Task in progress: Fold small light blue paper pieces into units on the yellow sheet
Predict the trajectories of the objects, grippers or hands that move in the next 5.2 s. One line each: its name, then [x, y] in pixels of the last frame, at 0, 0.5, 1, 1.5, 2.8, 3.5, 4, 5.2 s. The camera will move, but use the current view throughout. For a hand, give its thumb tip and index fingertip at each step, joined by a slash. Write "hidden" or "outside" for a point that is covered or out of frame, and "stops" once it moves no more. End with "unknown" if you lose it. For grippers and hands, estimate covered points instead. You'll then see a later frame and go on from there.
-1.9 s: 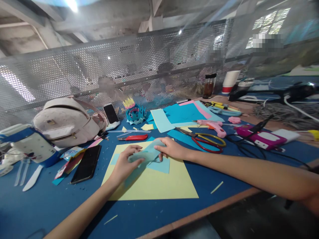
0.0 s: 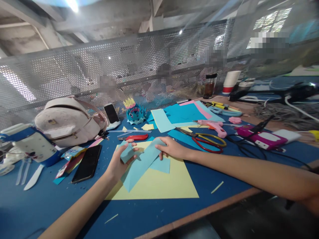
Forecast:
left hand: [129, 143]/[132, 141] [132, 145]/[130, 145] [132, 142]/[135, 142] [117, 137]/[136, 136] [134, 148]/[137, 144] [139, 155]/[141, 146] [140, 154]/[142, 152] [129, 144]/[129, 135]

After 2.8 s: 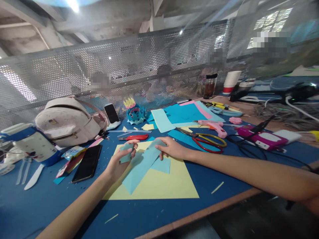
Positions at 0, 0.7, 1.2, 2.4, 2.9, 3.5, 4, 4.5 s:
small light blue paper squares: [126, 153] [129, 155] [130, 157] [121, 152] [122, 148] [123, 149] [127, 149] [135, 142]
light blue paper strip: [142, 165] [142, 166] [142, 166] [142, 158] [150, 133] [155, 130] [158, 124] [148, 126]
left hand: [134, 148]/[137, 144] [140, 156]/[141, 146] [140, 154]/[142, 152] [129, 144]/[129, 135] [128, 141]/[125, 142] [125, 146]/[121, 137] [130, 148]/[130, 143] [132, 147]/[135, 137]
right hand: [152, 146]/[153, 148] [153, 147]/[153, 148] [153, 147]/[153, 148] [154, 142]/[156, 144] [162, 128]/[161, 131] [165, 127]/[164, 129] [163, 129]/[160, 123] [163, 129]/[160, 124]

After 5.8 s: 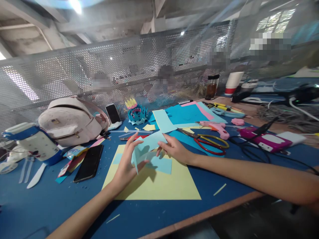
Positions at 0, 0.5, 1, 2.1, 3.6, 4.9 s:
light blue paper strip: [146, 146] [142, 159] [141, 159] [140, 161] [149, 154] [145, 147]
left hand: [148, 158]/[146, 142] [152, 162]/[146, 145] [148, 158]/[144, 152] [152, 159]/[155, 154] [144, 151]/[137, 162] [137, 145]/[132, 154]
right hand: [157, 142]/[152, 141] [154, 166]/[145, 152] [155, 165]/[147, 160] [150, 166]/[141, 156] [153, 152]/[154, 144] [153, 142]/[156, 142]

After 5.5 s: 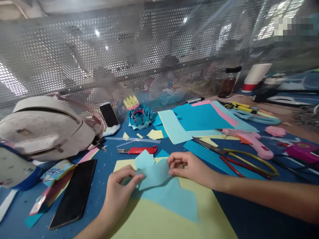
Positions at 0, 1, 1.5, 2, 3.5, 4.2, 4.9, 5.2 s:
light blue paper strip: [154, 175] [158, 178] [160, 181] [161, 183] [159, 180] [163, 188] [160, 181] [159, 191]
left hand: [143, 172]/[138, 185] [146, 176]/[140, 190] [147, 177]/[140, 191] [148, 179]/[139, 192] [147, 176]/[139, 189] [152, 182]/[142, 196] [147, 176]/[146, 186] [145, 174]/[149, 172]
right hand: [166, 176]/[169, 169] [167, 169]/[176, 174] [168, 168]/[178, 178] [168, 168]/[182, 181] [171, 182]/[185, 195] [171, 175]/[195, 204] [175, 165]/[169, 174] [180, 194]/[168, 184]

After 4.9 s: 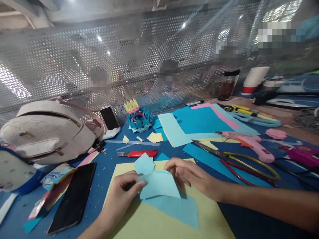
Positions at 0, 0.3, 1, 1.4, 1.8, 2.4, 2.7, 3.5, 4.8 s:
light blue paper strip: [159, 185] [158, 195] [177, 221] [180, 225] [180, 229] [182, 230] [183, 231] [182, 230] [179, 220]
left hand: [146, 180]/[145, 190] [144, 178]/[148, 176] [169, 212]/[169, 198] [169, 212]/[165, 210] [166, 209]/[168, 212] [169, 211]/[169, 213] [168, 210]/[168, 211] [170, 210]/[169, 212] [161, 202]/[154, 216]
right hand: [174, 169]/[168, 178] [178, 198]/[167, 188] [173, 214]/[171, 212] [174, 217]/[174, 218] [176, 220]/[176, 220] [175, 214]/[180, 219] [174, 214]/[180, 220] [174, 215]/[180, 220] [168, 208]/[177, 208]

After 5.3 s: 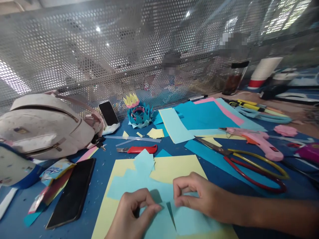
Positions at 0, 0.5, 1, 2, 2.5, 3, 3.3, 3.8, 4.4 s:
light blue paper strip: [194, 219] [194, 215] [190, 193] [175, 171] [166, 162] stops
torn light blue paper piece: [159, 223] [159, 225] [158, 221] [156, 193] [161, 198] [161, 198] [164, 191] stops
left hand: [162, 199]/[148, 215] [159, 201]/[147, 216] [158, 197]/[151, 208] [154, 198]/[158, 186] [159, 197]/[155, 173] [163, 205]/[158, 170] [164, 204]/[160, 173] [161, 189]/[157, 191] [161, 189]/[158, 187]
right hand: [170, 202]/[179, 206] [171, 203]/[178, 203] [168, 172]/[163, 168] [172, 170]/[167, 173] [177, 224]/[156, 185] [168, 201]/[156, 175] [167, 199]/[156, 173] [169, 196]/[156, 174] [168, 193]/[158, 172]

